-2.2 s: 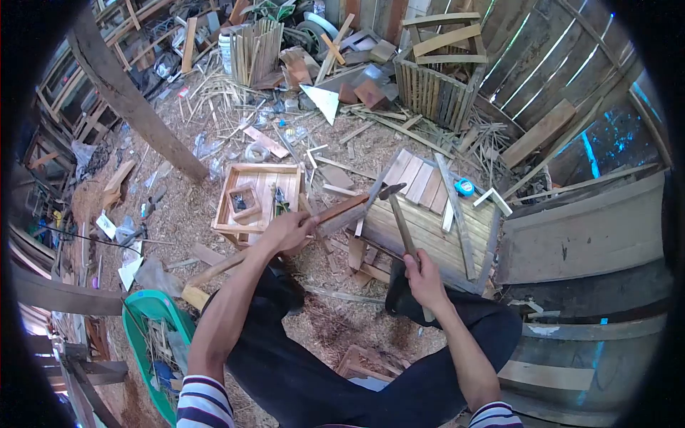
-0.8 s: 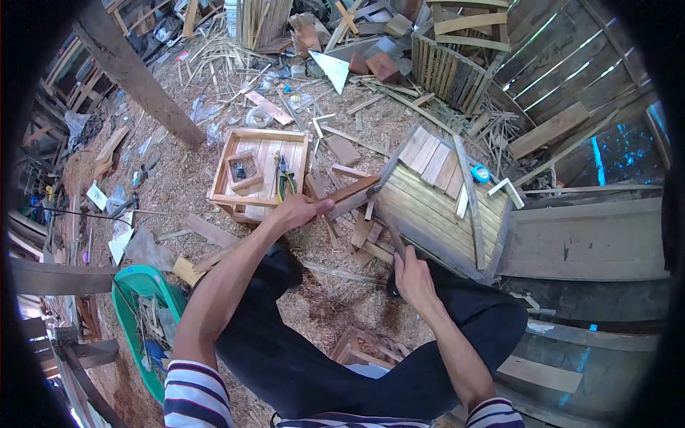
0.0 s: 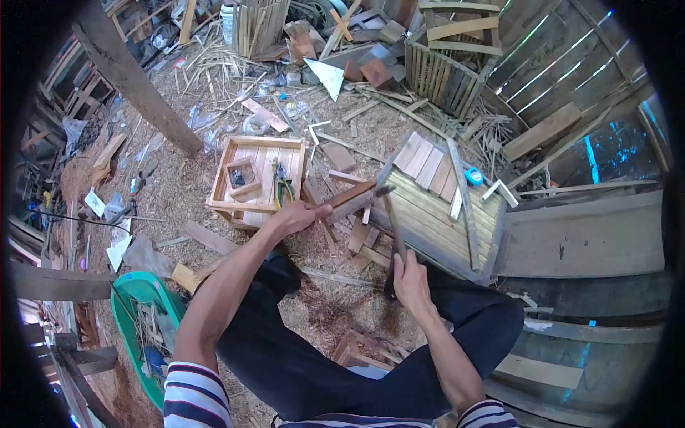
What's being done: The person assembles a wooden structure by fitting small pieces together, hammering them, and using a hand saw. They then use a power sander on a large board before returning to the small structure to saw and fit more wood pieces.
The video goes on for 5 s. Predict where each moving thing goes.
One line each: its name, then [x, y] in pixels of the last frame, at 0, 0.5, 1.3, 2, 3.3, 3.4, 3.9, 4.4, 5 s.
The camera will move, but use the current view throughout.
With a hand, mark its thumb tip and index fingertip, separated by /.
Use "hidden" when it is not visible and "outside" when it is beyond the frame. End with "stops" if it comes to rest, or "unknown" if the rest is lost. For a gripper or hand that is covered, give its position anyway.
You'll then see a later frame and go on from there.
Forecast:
hammer with wooden handle: [394, 225] [414, 214] [390, 228] [388, 228] [404, 208] [409, 217] [392, 221] [424, 198] [435, 210]
wooden structure of a long slat with crosspieces: [329, 205] [328, 205] [328, 205] [329, 205] [328, 204] [328, 206] [329, 204] [334, 203] [401, 183]
left hand: [331, 207]/[308, 225] [332, 210]/[307, 228] [331, 211]/[310, 225] [331, 211]/[308, 225] [331, 211]/[309, 226] [331, 211]/[308, 227] [331, 208]/[310, 224] [332, 204]/[317, 225] [369, 183]/[377, 204]
right hand: [399, 257]/[405, 257] [400, 252]/[407, 253] [397, 256]/[402, 254] [400, 256]/[406, 256] [402, 250]/[407, 251] [404, 250]/[408, 252] [399, 254]/[405, 253] [430, 229]/[438, 228] [463, 191]/[439, 174]

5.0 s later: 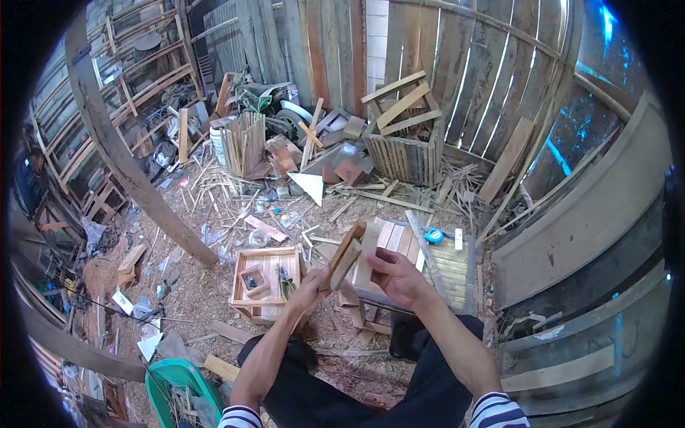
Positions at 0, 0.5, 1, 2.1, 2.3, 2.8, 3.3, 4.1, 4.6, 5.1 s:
hammer with wooden handle: [395, 274] [401, 279] [401, 279] [401, 279] [390, 273] [384, 261] [372, 279] [375, 271] [387, 260] [377, 253]
wooden structure of a long slat with crosspieces: [342, 262] [357, 259] [359, 260] [346, 266] [316, 258] [331, 289] [330, 289] [332, 287] [328, 286] [318, 281]
left hand: [327, 267]/[339, 280] [346, 286]/[345, 265] [351, 281]/[355, 284] [330, 269]/[340, 286] [314, 265]/[315, 279] [325, 288]/[320, 302] [325, 290]/[320, 305] [328, 289]/[319, 300] [323, 295]/[318, 300] [315, 298]/[310, 289]
right hand: [373, 255]/[361, 250] [384, 241]/[376, 238] [417, 224]/[401, 223] [401, 254]/[398, 261] [402, 289]/[406, 279] [388, 277]/[394, 280] [383, 293]/[390, 294] [381, 289]/[389, 290] [370, 279]/[381, 278] [357, 280]/[370, 272]

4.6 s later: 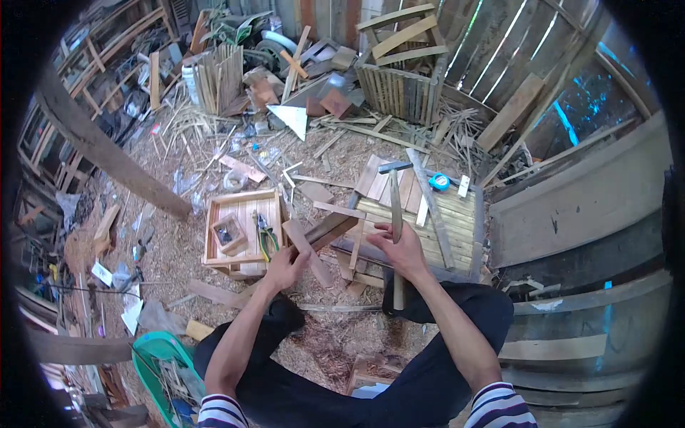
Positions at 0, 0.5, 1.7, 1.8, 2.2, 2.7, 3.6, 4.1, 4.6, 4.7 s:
hammer with wooden handle: [396, 214] [387, 206] [372, 230] [372, 229] [360, 243] [396, 231] [409, 239] stops
wooden structure of a long slat with crosspieces: [316, 241] [304, 238] [313, 253] [313, 254] [312, 254] [276, 192] [453, 216] [474, 219] [450, 236] [443, 235]
left hand: [310, 253]/[304, 257] [301, 260]/[294, 246] [318, 276]/[305, 250] [318, 276]/[305, 249] [318, 276]/[304, 250] [277, 202]/[284, 208] [479, 234]/[453, 207] [502, 200]/[473, 195] [462, 226]/[447, 226] [460, 227]/[446, 225]
right hand: [372, 236]/[384, 234] [357, 239]/[374, 228] [377, 258]/[386, 258] [374, 259]/[383, 258] [372, 263]/[382, 263] [408, 241]/[416, 233] [565, 222]/[533, 206] [551, 238]/[535, 238] [498, 266]/[492, 264] [504, 275]/[498, 272]

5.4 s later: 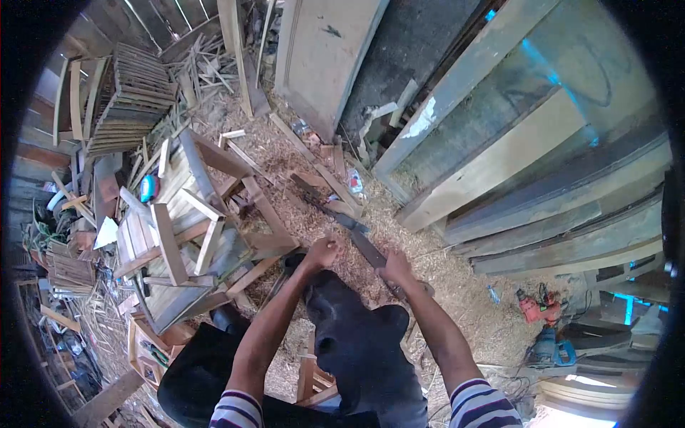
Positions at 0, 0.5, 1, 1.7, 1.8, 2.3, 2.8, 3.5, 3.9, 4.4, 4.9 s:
wooden structure of a long slat with crosspieces: [171, 243] [171, 243] [171, 243] [169, 243] [169, 249] [173, 244] [173, 241] [175, 238] [175, 238] [174, 241] [131, 228]
hand saw with brown handle: [375, 257] [366, 253] [183, 221] [234, 284] [236, 295] [255, 276] [261, 274] [264, 295] [263, 297] [251, 254] [132, 210]
left hand: [339, 241]/[341, 247] [349, 232]/[347, 236] [178, 109]/[188, 113] [224, 255]/[212, 238] [219, 269]/[210, 254] [227, 265]/[218, 250] [231, 270]/[224, 250] [227, 268]/[224, 244] [228, 270]/[223, 245] [223, 271]/[217, 244] [164, 263]/[150, 238]
right hand: [379, 265]/[389, 251] [370, 251]/[372, 246] [279, 297]/[280, 226] [276, 313]/[299, 300] [279, 332]/[303, 318] [302, 322]/[311, 325] [300, 318]/[298, 329] [308, 343]/[313, 357] [304, 345]/[311, 354] [276, 293]/[288, 303] [159, 228]/[190, 225]

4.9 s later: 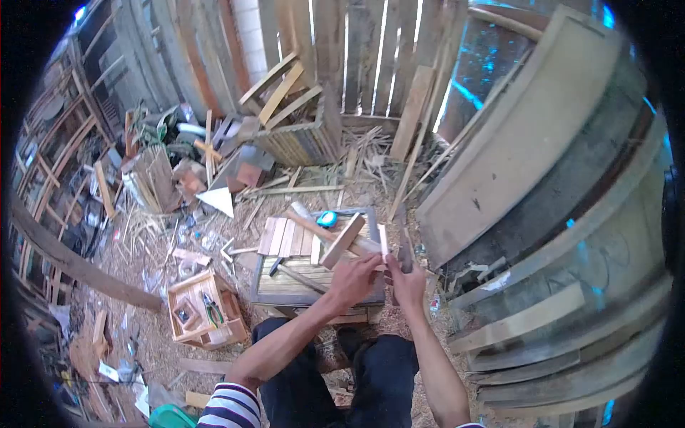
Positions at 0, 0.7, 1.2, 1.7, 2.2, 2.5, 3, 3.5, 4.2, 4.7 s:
wooden structure of a long slat with crosspieces: [342, 241] [213, 151] [42, 276] hidden hidden hidden hidden hidden hidden hidden
hand saw with brown handle: [405, 248] [314, 143] [122, 195] hidden hidden hidden hidden hidden hidden hidden
left hand: [375, 275]/[380, 260] [248, 203]/[241, 197] [64, 289]/[74, 300] unknown
right hand: [389, 260]/[396, 269] [314, 171]/[332, 162] [117, 204]/[138, 201] unknown

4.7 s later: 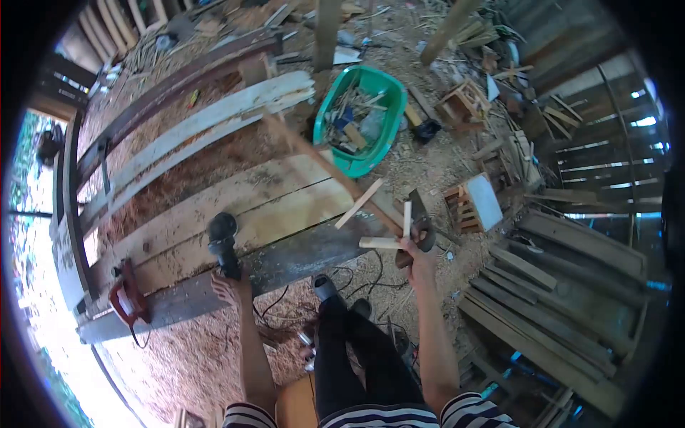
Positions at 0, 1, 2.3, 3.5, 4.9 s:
wooden structure of a long slat with crosspieces: [360, 201] [356, 215] [375, 210] [377, 202] [372, 204]
hand saw with brown handle: [421, 223] [406, 241] [418, 269] [414, 245] [420, 266]
dark power sander (angle grinder): [224, 246] [238, 256] stops
left hand: [243, 268]/[213, 271] [383, 242]/[381, 230] [384, 243]/[392, 224] [403, 193]/[393, 181] [391, 209]/[377, 191]
right hand: [405, 240]/[421, 235] [384, 248]/[392, 246] [425, 295]/[418, 306] [422, 268]/[415, 288] [431, 290]/[422, 297]

